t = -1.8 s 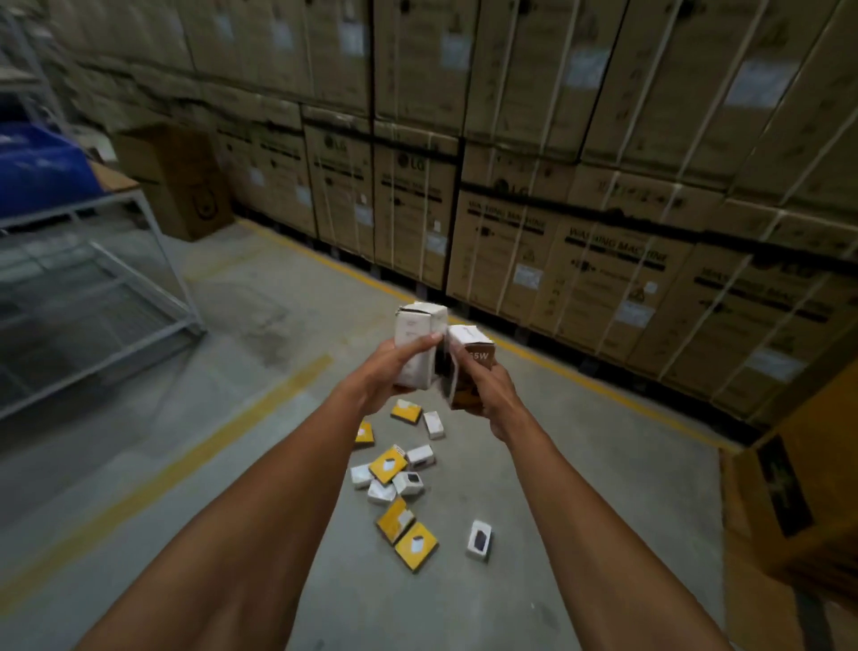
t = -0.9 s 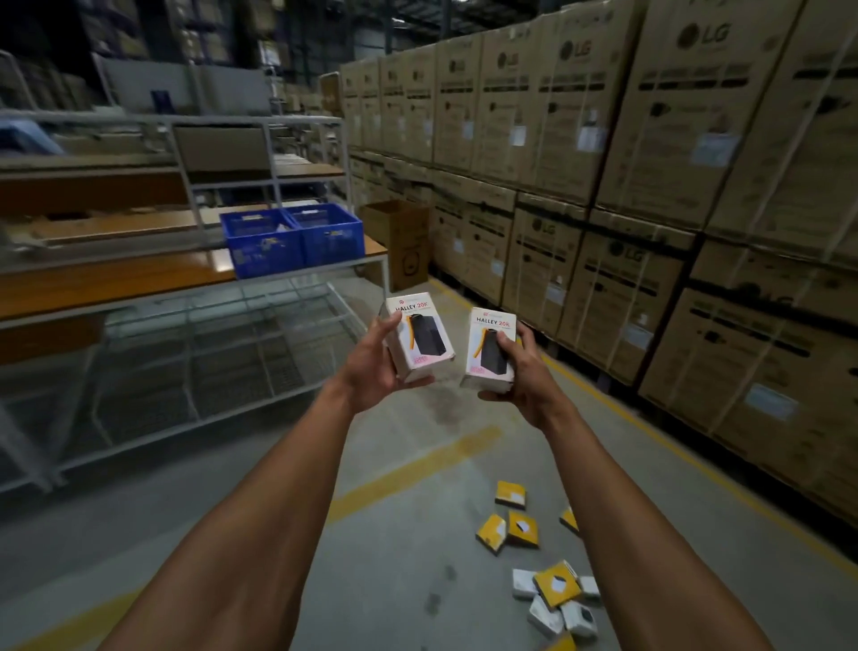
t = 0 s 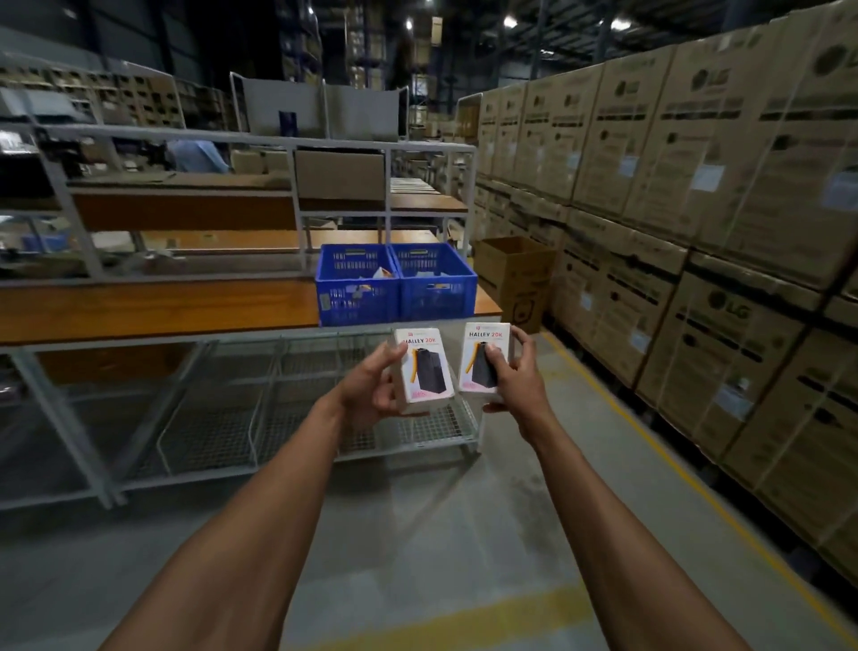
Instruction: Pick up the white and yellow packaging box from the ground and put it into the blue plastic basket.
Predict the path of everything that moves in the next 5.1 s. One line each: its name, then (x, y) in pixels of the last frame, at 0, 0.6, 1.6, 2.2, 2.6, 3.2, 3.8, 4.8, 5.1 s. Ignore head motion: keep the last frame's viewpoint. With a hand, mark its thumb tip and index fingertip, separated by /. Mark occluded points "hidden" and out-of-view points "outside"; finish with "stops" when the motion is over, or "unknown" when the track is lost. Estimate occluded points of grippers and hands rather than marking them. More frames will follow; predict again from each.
white Halley charger box: (424, 366) (369, 273) (334, 259) (331, 278) (331, 278) hidden hidden hidden hidden
white Halley charger box: (484, 358) (403, 264) (347, 269) (347, 277) (347, 277) hidden hidden hidden hidden
left hand: (414, 351)/(419, 355) (368, 258)/(357, 265) (343, 252)/(334, 250) (342, 245)/(342, 250) (387, 270)/(386, 275) (511, 392)/(514, 394) outside unknown
right hand: (489, 345)/(507, 328) (405, 265)/(423, 251) (343, 253)/(351, 260) (361, 253)/(362, 260) (405, 278)/(408, 282) (527, 422)/(527, 424) outside unknown

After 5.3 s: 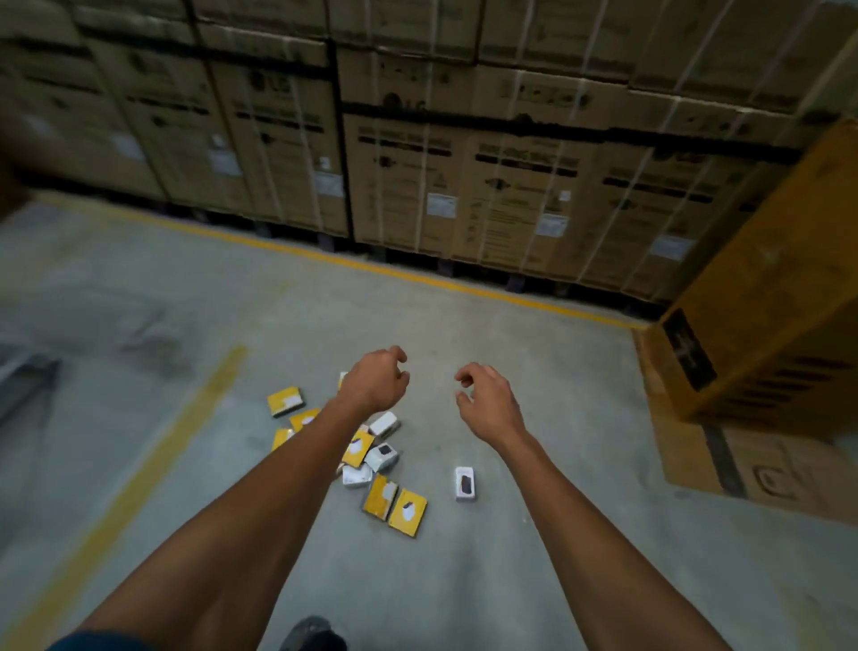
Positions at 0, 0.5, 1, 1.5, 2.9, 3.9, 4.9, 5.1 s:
flat yellow box with white label: (379, 497) (379, 497) (379, 497) (379, 497) (392, 457) (8, 315) outside outside
flat yellow box with product picture: (408, 511) (408, 511) (408, 511) (408, 511) (423, 459) (258, 299) outside outside
left hand: (404, 374)/(403, 361) (396, 411)/(388, 400) (373, 481)/(366, 471) (374, 505)/(365, 498) (382, 470)/(377, 462) outside outside outside
right hand: (460, 395)/(459, 381) (438, 430)/(439, 409) (408, 492)/(411, 471) (398, 535)/(406, 500) (440, 459)/(411, 461) (283, 287)/(236, 308) outside outside

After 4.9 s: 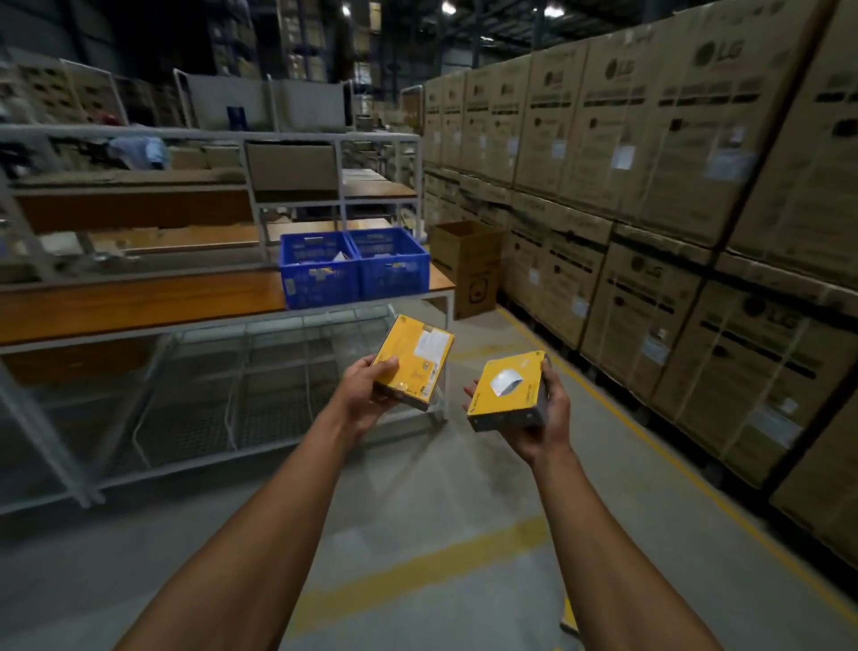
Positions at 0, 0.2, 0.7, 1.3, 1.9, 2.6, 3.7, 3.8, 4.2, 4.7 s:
flat yellow box with white label: (413, 360) (383, 319) (321, 273) (337, 233) (366, 231) (364, 245) hidden hidden hidden hidden
flat yellow box with product picture: (508, 391) (459, 339) (377, 286) (380, 240) (394, 237) (395, 251) hidden hidden hidden hidden
left hand: (398, 367)/(395, 364) (370, 328)/(365, 328) (311, 276)/(309, 280) (329, 236)/(327, 236) (366, 235)/(361, 231) (362, 228)/(363, 243) (459, 321)/(460, 327) (472, 348)/(472, 354) (522, 507)/(521, 512) outside
right hand: (533, 358)/(501, 368) (481, 327)/(462, 333) (385, 281)/(383, 286) (386, 239)/(389, 239) (394, 233)/(401, 230) (392, 239)/(401, 244) (475, 343)/(474, 343) (485, 376)/(485, 375) (523, 567)/(524, 563) outside

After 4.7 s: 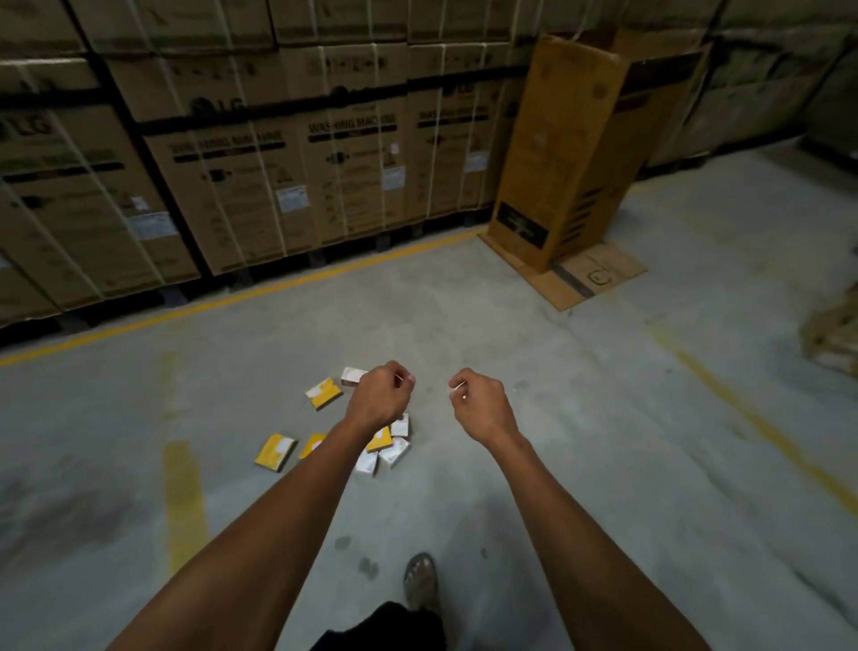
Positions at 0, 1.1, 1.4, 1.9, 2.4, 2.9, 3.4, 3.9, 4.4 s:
white Halley charger box: (399, 424) (399, 424) (399, 424) (399, 424) (399, 424) (408, 410) (446, 344) (489, 232) (459, 221)
white Halley charger box: (467, 396) (467, 396) (467, 396) (467, 396) (467, 396) (460, 389) (473, 337) (510, 239) (475, 208)
left hand: (410, 377)/(407, 382) (450, 303)/(441, 304) (446, 321)/(434, 320) (433, 378)/(421, 376) (418, 413)/(399, 411) (416, 410)/(397, 411) (453, 340)/(439, 348) (489, 224)/(479, 235) (466, 218)/(447, 220)
right hand: (459, 391)/(452, 389) (497, 290)/(489, 283) (482, 307)/(475, 299) (462, 359)/(458, 350) (449, 392)/(452, 377) (455, 392)/(456, 370) (471, 331)/(469, 319) (513, 228)/(492, 220) (479, 163)/(450, 187)

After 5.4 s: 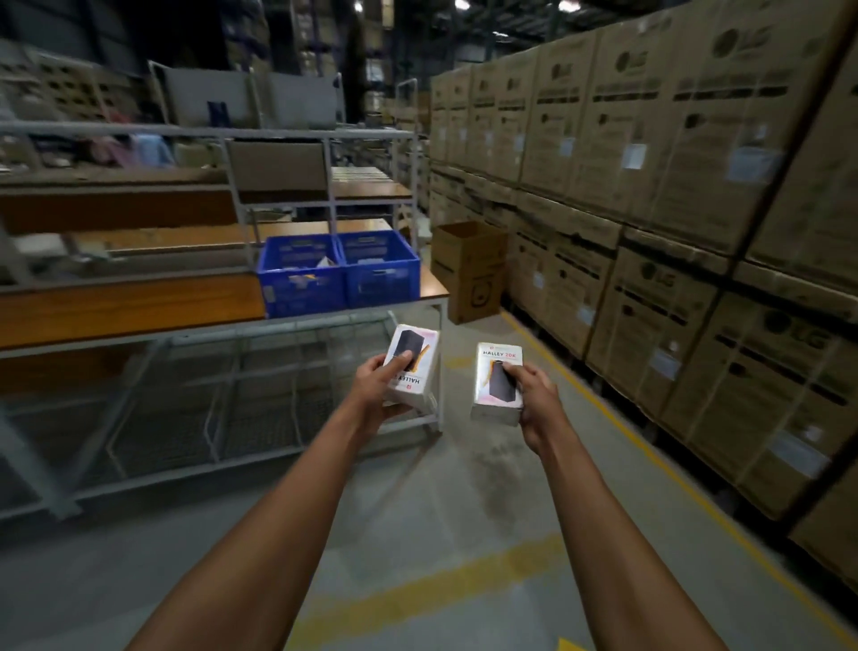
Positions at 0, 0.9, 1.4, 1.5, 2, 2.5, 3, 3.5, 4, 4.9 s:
white Halley charger box: (412, 364) (330, 271) (298, 241) (295, 239) (291, 237) (281, 248) hidden hidden hidden hidden
white Halley charger box: (497, 381) (379, 275) (333, 250) (326, 248) (305, 257) (321, 261) (321, 261) hidden hidden hidden
left hand: (410, 357)/(406, 359) (330, 272)/(326, 277) (296, 241)/(288, 248) (293, 239)/(287, 247) (286, 240)/(284, 245) (306, 233)/(307, 236) (381, 273)/(383, 272) (468, 371)/(472, 370) outside outside
right hand: (502, 372)/(506, 369) (379, 261)/(383, 267) (333, 235)/(343, 240) (327, 233)/(333, 241) (312, 241)/(312, 246) (331, 241)/(328, 240) (400, 281)/(400, 277) (485, 387)/(487, 386) outside outside

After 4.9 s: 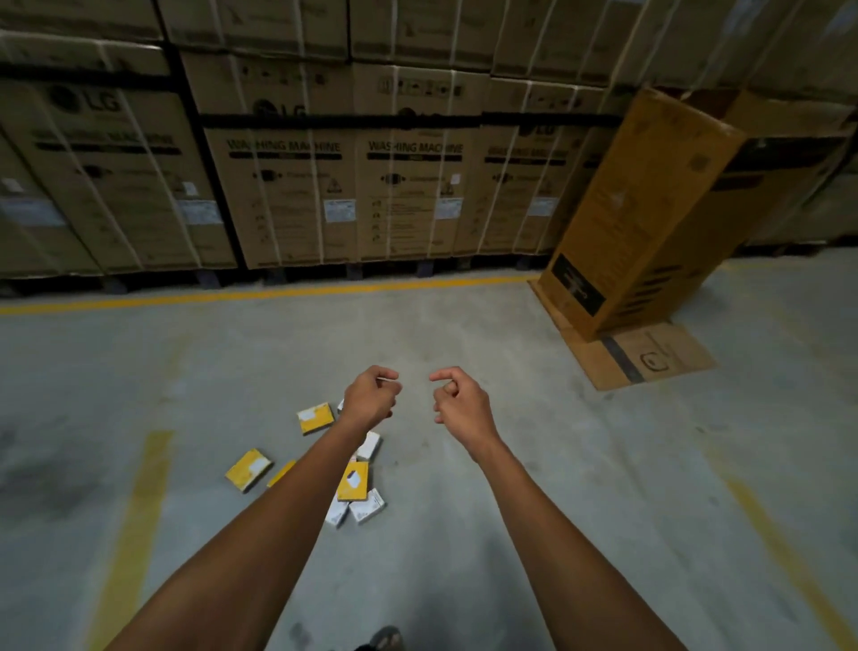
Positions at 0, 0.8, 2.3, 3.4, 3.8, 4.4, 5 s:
flat yellow box with product picture: (353, 481) (353, 481) (353, 481) (348, 478) (362, 447) (391, 364) (342, 444)
white charger box: (366, 505) (366, 505) (366, 505) (372, 492) (385, 449) (421, 323) (375, 321)
left hand: (393, 388)/(396, 381) (390, 359)/(384, 356) (365, 461)/(350, 460) (364, 484)/(329, 488) (369, 453)/(363, 456) (398, 370)/(379, 377) (369, 467)/(326, 451)
right hand: (444, 400)/(431, 384) (442, 343)/(432, 339) (388, 449)/(380, 436) (377, 498)/(371, 483) (388, 445)/(383, 431) (430, 303)/(411, 310) (399, 268)/(355, 306)

